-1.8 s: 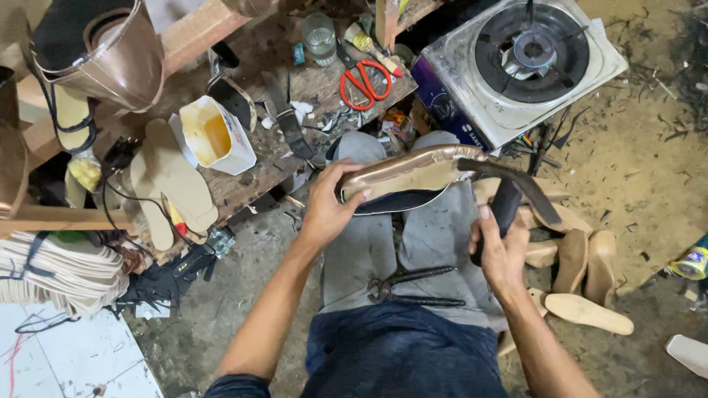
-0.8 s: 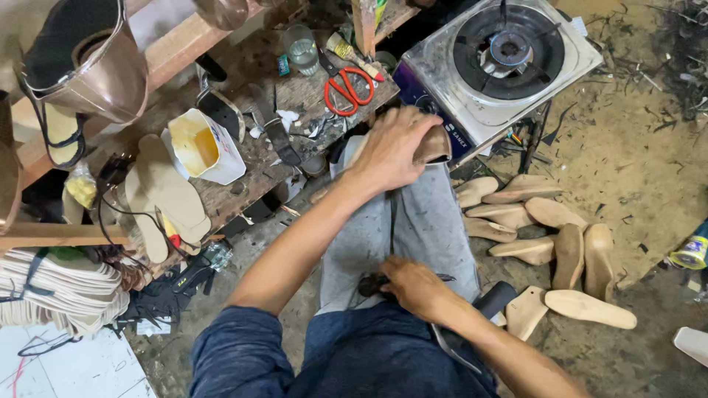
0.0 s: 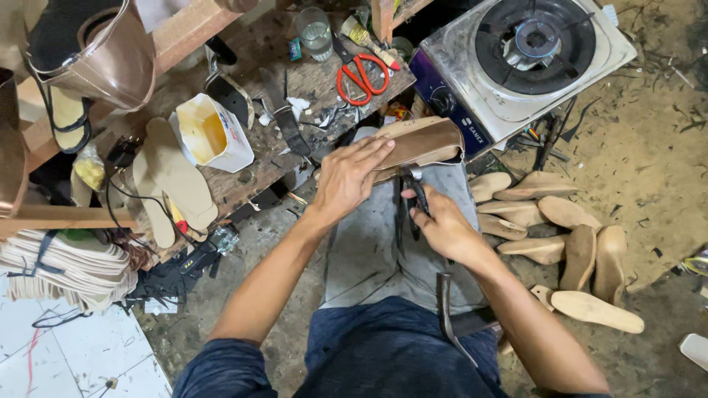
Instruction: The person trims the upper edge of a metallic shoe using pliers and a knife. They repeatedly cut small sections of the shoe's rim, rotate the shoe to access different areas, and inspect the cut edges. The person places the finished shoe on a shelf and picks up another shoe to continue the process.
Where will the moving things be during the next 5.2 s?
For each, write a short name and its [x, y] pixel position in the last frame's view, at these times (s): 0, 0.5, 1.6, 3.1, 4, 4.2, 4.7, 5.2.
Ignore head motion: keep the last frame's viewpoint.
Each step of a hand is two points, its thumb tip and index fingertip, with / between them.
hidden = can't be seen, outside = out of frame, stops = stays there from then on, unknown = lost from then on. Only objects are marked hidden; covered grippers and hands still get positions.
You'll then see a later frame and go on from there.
metallic bronze shoe on wooden last: [407, 148] [408, 149] [420, 136] [417, 150] [410, 155] stops
black metal pincer pliers: [414, 197] [406, 190] [447, 163] [429, 203] [392, 207] [389, 209] [384, 205] [387, 203]
left hand: [378, 167]/[390, 141] [381, 172]/[395, 149] [411, 154]/[420, 116] [439, 144]/[443, 114] [371, 198]/[385, 161] [368, 202]/[386, 162] [369, 186]/[378, 154] [374, 186]/[379, 150]
right hand: [415, 211]/[410, 195] [401, 196]/[413, 193] [449, 187]/[448, 165] [421, 225]/[428, 221] [388, 223]/[399, 215] [386, 221]/[399, 211] [397, 223]/[397, 213] [403, 222]/[403, 212]

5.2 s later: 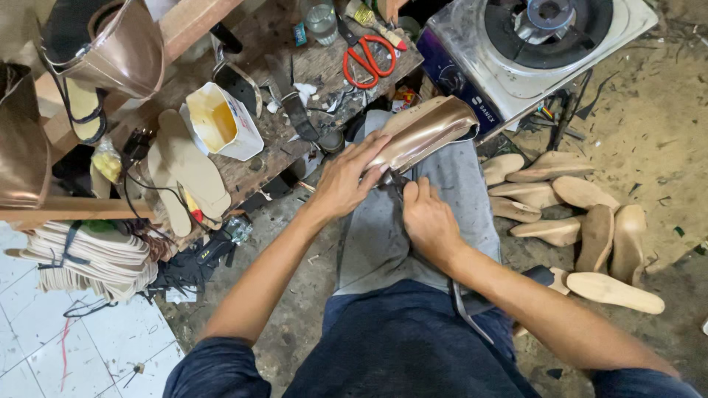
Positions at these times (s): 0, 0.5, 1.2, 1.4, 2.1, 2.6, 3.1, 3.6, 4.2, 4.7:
metallic bronze shoe on wooden last: [416, 135] [413, 136] [412, 137] [416, 135] [432, 152] [436, 154] [438, 148] [433, 154] [430, 155] [437, 150]
black-handled cobbler's hammer: [480, 305] [480, 305] [480, 305] [480, 305] [520, 250] [476, 212] [429, 214] [496, 203] [499, 160] [466, 202]
black metal pincer pliers: [397, 188] [402, 185] [404, 192] [381, 280] [386, 289] stops
left hand: [383, 171]/[387, 134] [386, 163]/[389, 128] [393, 159]/[397, 122] [394, 159]/[386, 129] [397, 182]/[399, 150] [399, 188]/[403, 152] [402, 186]/[402, 151] stops
right hand: [413, 207]/[414, 196] [415, 202]/[417, 191] [395, 211]/[402, 207] [387, 287]/[381, 266] [515, 269]/[513, 242] [442, 219]/[451, 197] [429, 220]/[438, 205] [463, 198]/[470, 189] [485, 176]/[488, 159] [446, 201]/[453, 197]

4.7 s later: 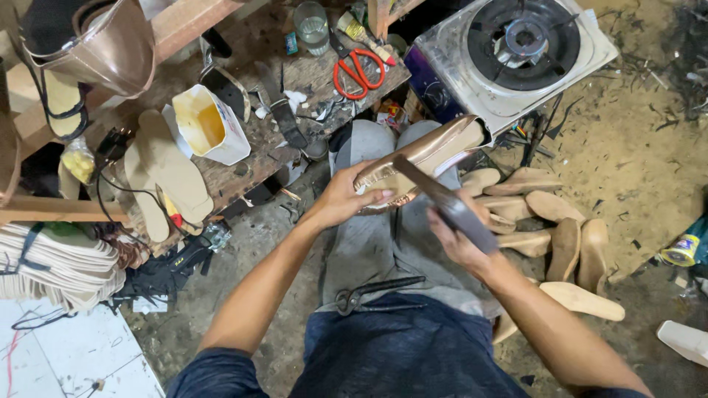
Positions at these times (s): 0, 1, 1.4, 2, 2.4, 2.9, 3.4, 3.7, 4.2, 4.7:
metallic bronze shoe on wooden last: [420, 163] [421, 160] [420, 160] [416, 173] [411, 174] [413, 178] [409, 172] [416, 189] [367, 169] [389, 170]
black-handled cobbler's hammer: [450, 212] [437, 212] [435, 209] [410, 163] [412, 153] [455, 146] [459, 267] [468, 297] stops
left hand: [384, 195]/[382, 164] [384, 196]/[383, 166] [389, 197]/[386, 162] [390, 201]/[377, 183] [389, 202]/[377, 181] [390, 203]/[386, 166] [343, 182]/[371, 159] [348, 190]/[376, 173] [331, 160]/[397, 159] [339, 154]/[410, 150]
right hand: [430, 211]/[436, 208] [421, 219]/[431, 218] [423, 212]/[431, 198] [405, 176]/[414, 165] [412, 174]/[422, 168] [452, 170]/[464, 168] [474, 277]/[473, 260] [481, 199]/[476, 179] [427, 241]/[417, 221] [470, 250]/[454, 214]

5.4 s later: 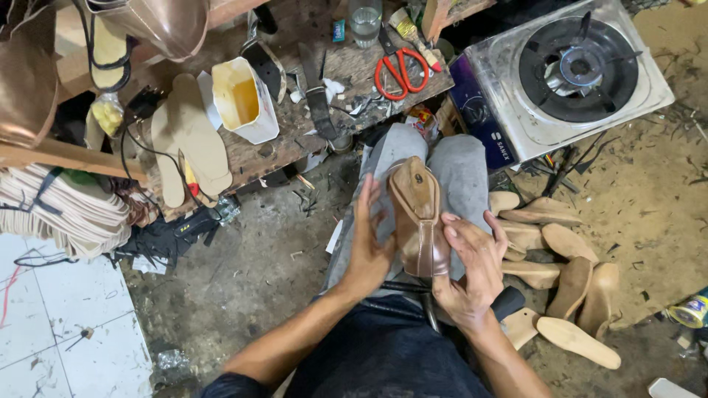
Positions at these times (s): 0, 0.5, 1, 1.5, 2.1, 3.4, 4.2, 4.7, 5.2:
metallic bronze shoe on wooden last: [417, 217] [460, 218] [646, 86] [633, 45] [643, 53] [423, 209] [404, 201] [424, 194] [420, 215]
black metal pincer pliers: [396, 293] [396, 293] [396, 293] [396, 293] [396, 293] [396, 293] [396, 293] [372, 284] [470, 257]
left hand: [397, 229]/[370, 175] [483, 200]/[467, 112] [403, 202]/[410, 183] [400, 201]/[408, 185] [402, 201]/[410, 185] [438, 203]/[417, 127] [426, 193]/[411, 109] [442, 193]/[447, 122] [438, 156]/[453, 172]
right hand: [435, 248]/[446, 225] [503, 240]/[432, 212] [627, 85]/[677, 80] [600, 96]/[699, 1] [620, 111]/[706, 13] [448, 201]/[463, 141] [422, 253]/[433, 226] [380, 292]/[388, 278] [456, 282]/[446, 267]

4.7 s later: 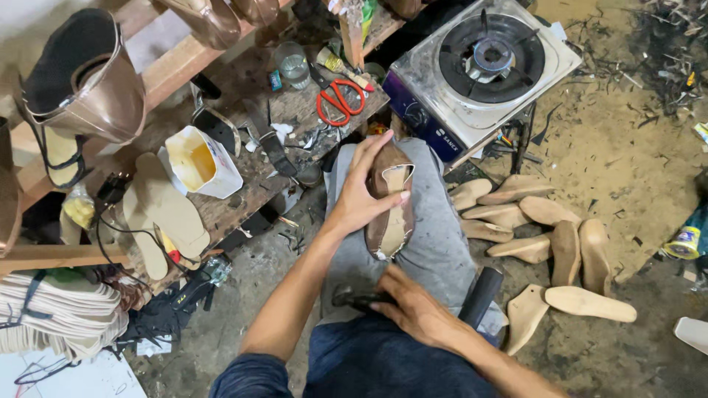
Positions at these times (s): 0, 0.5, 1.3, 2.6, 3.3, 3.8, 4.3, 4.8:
metallic bronze shoe on wooden last: [389, 203] [392, 223] [403, 235] [407, 238] [408, 242] [406, 244] stops
black metal pincer pliers: [363, 301] [437, 249] [432, 208] [437, 200] [444, 203] [450, 207] [446, 207] [435, 204]
left hand: [406, 198]/[389, 133] [391, 165]/[410, 176] [405, 162]/[405, 188] [409, 162]/[410, 184] [412, 165]/[415, 186] [409, 168]/[414, 188] [406, 169]/[413, 190] [400, 165]/[414, 188]
right hand: [377, 307]/[381, 292] [440, 277]/[428, 265] [461, 228]/[458, 214] [481, 217]/[474, 205] [485, 226]/[471, 204] [490, 230]/[469, 211] [477, 230]/[459, 215] [439, 226]/[453, 221]

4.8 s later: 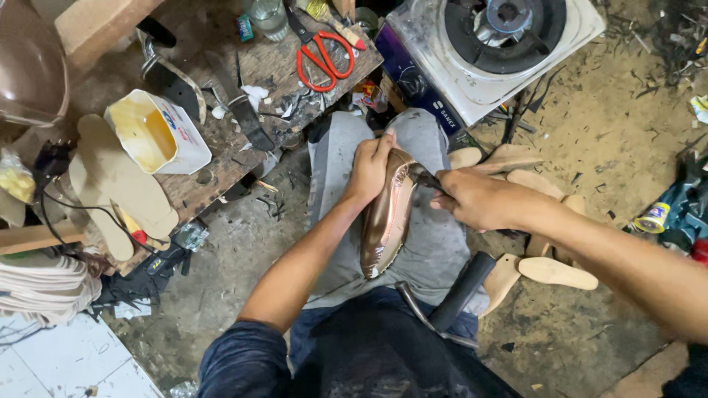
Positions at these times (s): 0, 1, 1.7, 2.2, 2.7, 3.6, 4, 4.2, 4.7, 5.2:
metallic bronze shoe on wooden last: [388, 214] [366, 147] [344, 160] [337, 171] [330, 173] [328, 168] [394, 148] [408, 159] [412, 150] [394, 157]
black-handled cobbler's hammer: [459, 295] [459, 295] [459, 295] [459, 295] [459, 295] [459, 295] [446, 301] [475, 283] [388, 172] [442, 195]
black metal pincer pliers: [427, 180] [393, 182] [370, 191] [356, 201] [347, 206] [343, 227] [365, 293] stops
left hand: [391, 132]/[404, 156] [335, 73]/[362, 122] [288, 95]/[318, 140] [277, 119]/[307, 158] [261, 122]/[291, 162] [237, 119]/[271, 153] [293, 100]/[313, 121] [321, 103]/[339, 121] [323, 109]/[344, 123] [315, 113]/[338, 129]
right hand: [429, 203]/[444, 197] [430, 214]/[427, 195] [400, 221]/[393, 205] [388, 231]/[385, 217] [358, 232]/[373, 215] [350, 260]/[359, 244] [467, 290]/[447, 266] [499, 296]/[471, 266] [381, 185]/[399, 164] [401, 200]/[400, 190]

